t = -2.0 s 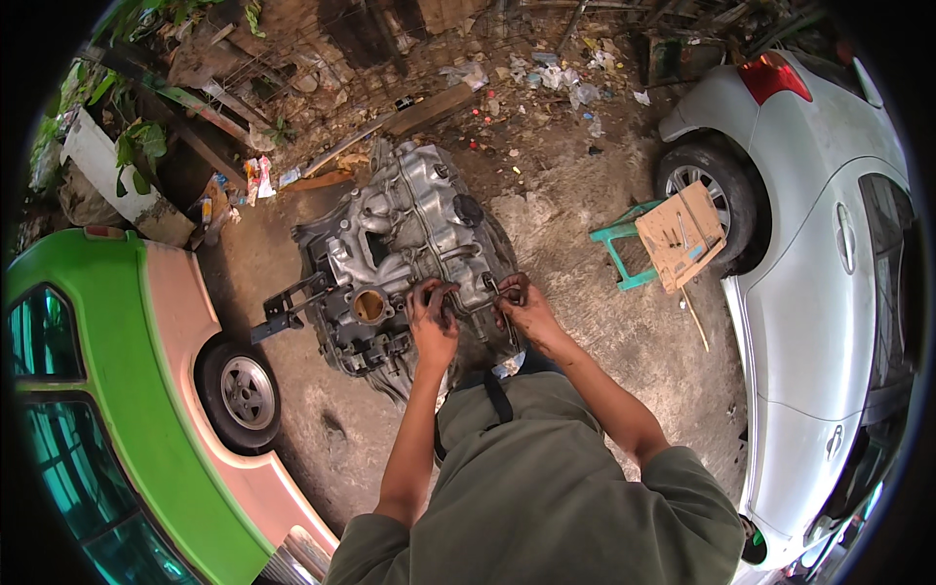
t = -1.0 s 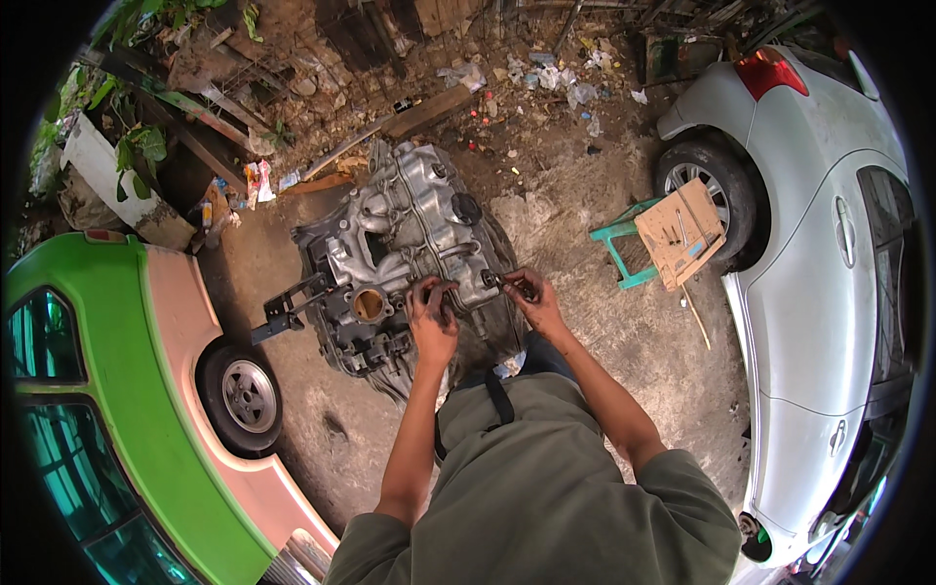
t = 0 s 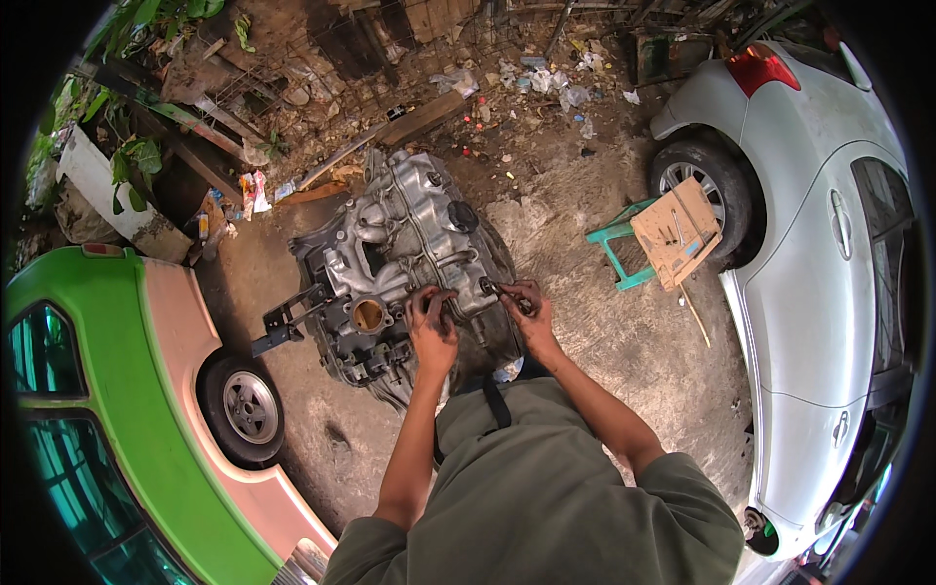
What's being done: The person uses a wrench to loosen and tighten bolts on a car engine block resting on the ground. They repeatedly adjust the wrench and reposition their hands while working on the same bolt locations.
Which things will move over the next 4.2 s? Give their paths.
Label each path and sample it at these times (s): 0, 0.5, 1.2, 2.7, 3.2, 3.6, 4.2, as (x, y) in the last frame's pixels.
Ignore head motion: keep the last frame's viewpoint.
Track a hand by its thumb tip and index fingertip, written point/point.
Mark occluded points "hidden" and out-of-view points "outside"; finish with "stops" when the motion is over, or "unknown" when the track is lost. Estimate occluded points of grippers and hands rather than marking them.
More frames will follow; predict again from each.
metal wrench: (506, 294) (506, 293) (482, 257) (515, 294) (510, 298) stops
right hand: (503, 300)/(503, 288) (506, 306)/(501, 289) (468, 247)/(471, 240) (526, 300)/(520, 292) (517, 304)/(511, 298) (514, 306)/(509, 298) (517, 323)/(514, 302)

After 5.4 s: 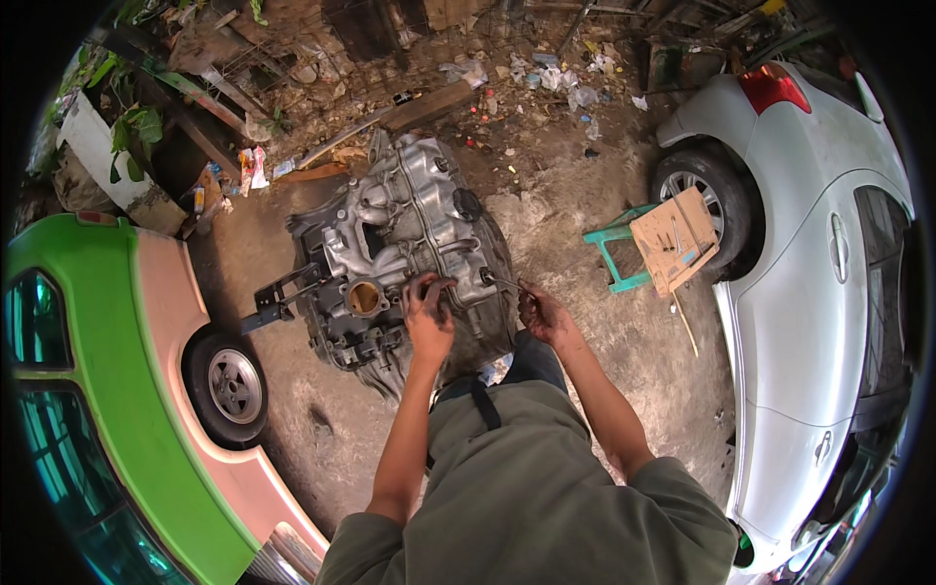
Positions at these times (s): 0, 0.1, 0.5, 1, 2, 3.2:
metal wrench: (509, 284) (508, 294) (495, 299) (497, 248) (510, 293) (505, 287)
right hand: (522, 282)/(525, 288) (519, 297)/(522, 303) (490, 321)/(488, 298) (493, 213)/(495, 236) (517, 313)/(511, 291) (506, 297)/(503, 286)

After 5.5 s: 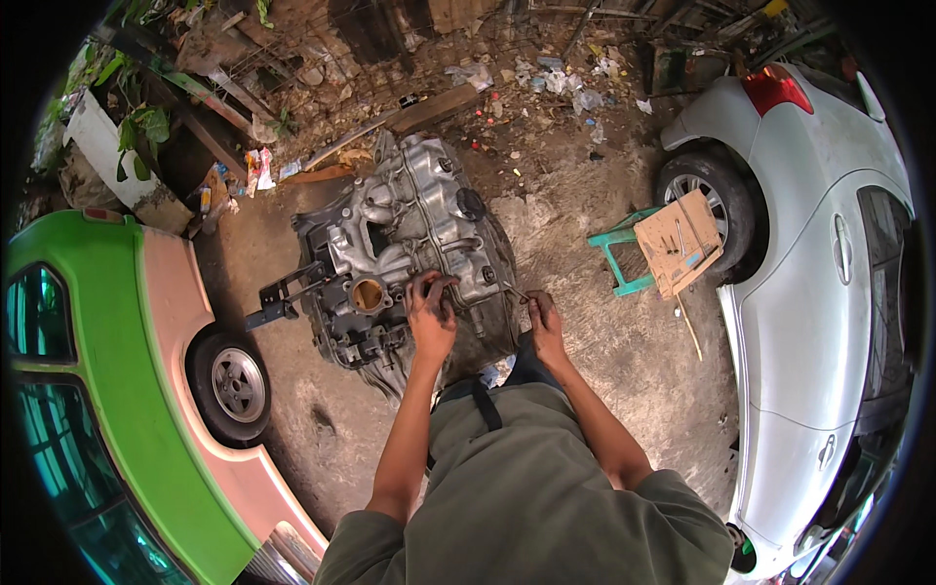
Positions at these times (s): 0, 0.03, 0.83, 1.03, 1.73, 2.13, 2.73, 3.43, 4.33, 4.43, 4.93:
metal wrench: (515, 292) (515, 292) (509, 292) (507, 291) (501, 291) (482, 245) (508, 298) (511, 255) (528, 268) (541, 261) (510, 293)
right hand: (532, 302)/(528, 301) (531, 301)/(527, 299) (514, 299)/(509, 299) (512, 299)/(508, 300) (504, 331)/(505, 300) (470, 233)/(476, 232) (514, 305)/(515, 306) (506, 237)/(506, 245) (536, 266)/(536, 261) (554, 265)/(549, 259) (523, 304)/(517, 303)

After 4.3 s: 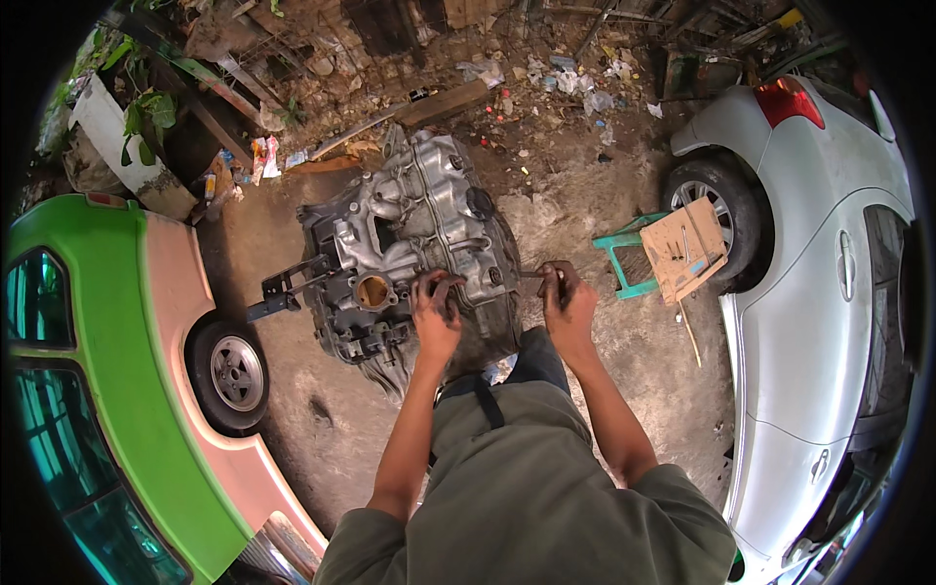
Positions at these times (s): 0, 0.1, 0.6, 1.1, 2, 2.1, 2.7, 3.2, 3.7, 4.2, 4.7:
metal wrench: (535, 275) (549, 268) (515, 298) (527, 264) (509, 251) (508, 252) (510, 253) (522, 275) (511, 287) (512, 292) (506, 295)
left hand: (446, 305)/(459, 280) (446, 305)/(459, 281) (446, 305)/(457, 281) (449, 300)/(454, 275) (451, 252)/(444, 252) (451, 252)/(443, 253) (453, 267)/(452, 245) (450, 263)/(451, 246) stops
right hand: (544, 274)/(544, 269) (561, 273)/(557, 266) (528, 309)/(522, 308) (516, 269)/(513, 268) (498, 259)/(496, 266) (498, 257)/(496, 267) (500, 254)/(499, 268) (526, 272)/(519, 273) (516, 290)/(515, 297) (516, 295)/(515, 299) (512, 303)/(509, 310)

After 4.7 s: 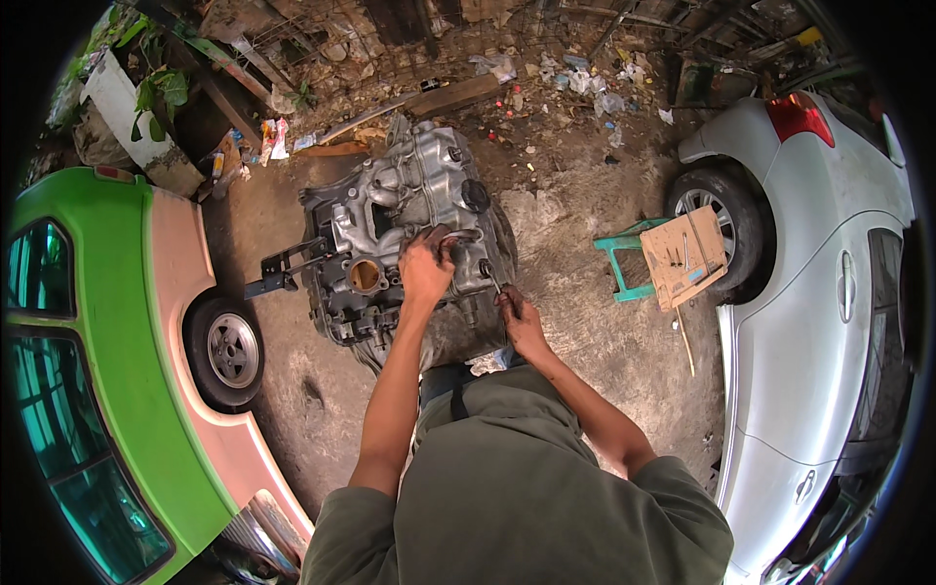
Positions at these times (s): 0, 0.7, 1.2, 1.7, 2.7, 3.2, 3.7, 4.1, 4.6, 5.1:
metal wrench: (497, 288) (489, 233) (506, 285) (511, 275) (504, 281) (502, 286) (496, 289) (486, 242) (510, 284) (499, 290)
right hand: (503, 296)/(500, 303) (486, 221)/(491, 224) (517, 290)/(517, 296) (513, 293)/(508, 288) (510, 285)/(508, 289) (508, 291)/(506, 295) (495, 327)/(493, 300) (483, 235)/(487, 237) (519, 272)/(522, 279) (511, 321)/(508, 299)

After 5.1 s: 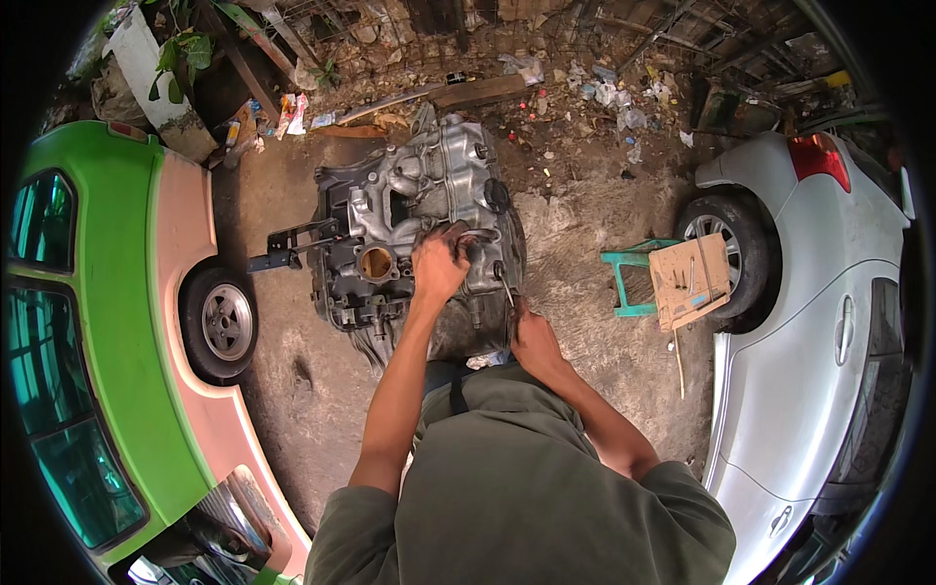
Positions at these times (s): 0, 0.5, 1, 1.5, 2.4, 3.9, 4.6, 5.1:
metal wrench: (507, 292) (500, 244) (522, 266) (518, 278) (519, 287) (503, 293) (486, 270) (515, 245)
right hand: (516, 325)/(515, 303) (495, 238)/(502, 233) (531, 256)/(527, 259) (524, 283)/(529, 280) (531, 298)/(529, 299) (497, 333)/(504, 307) (486, 295)/(480, 279) (507, 247)/(508, 247)

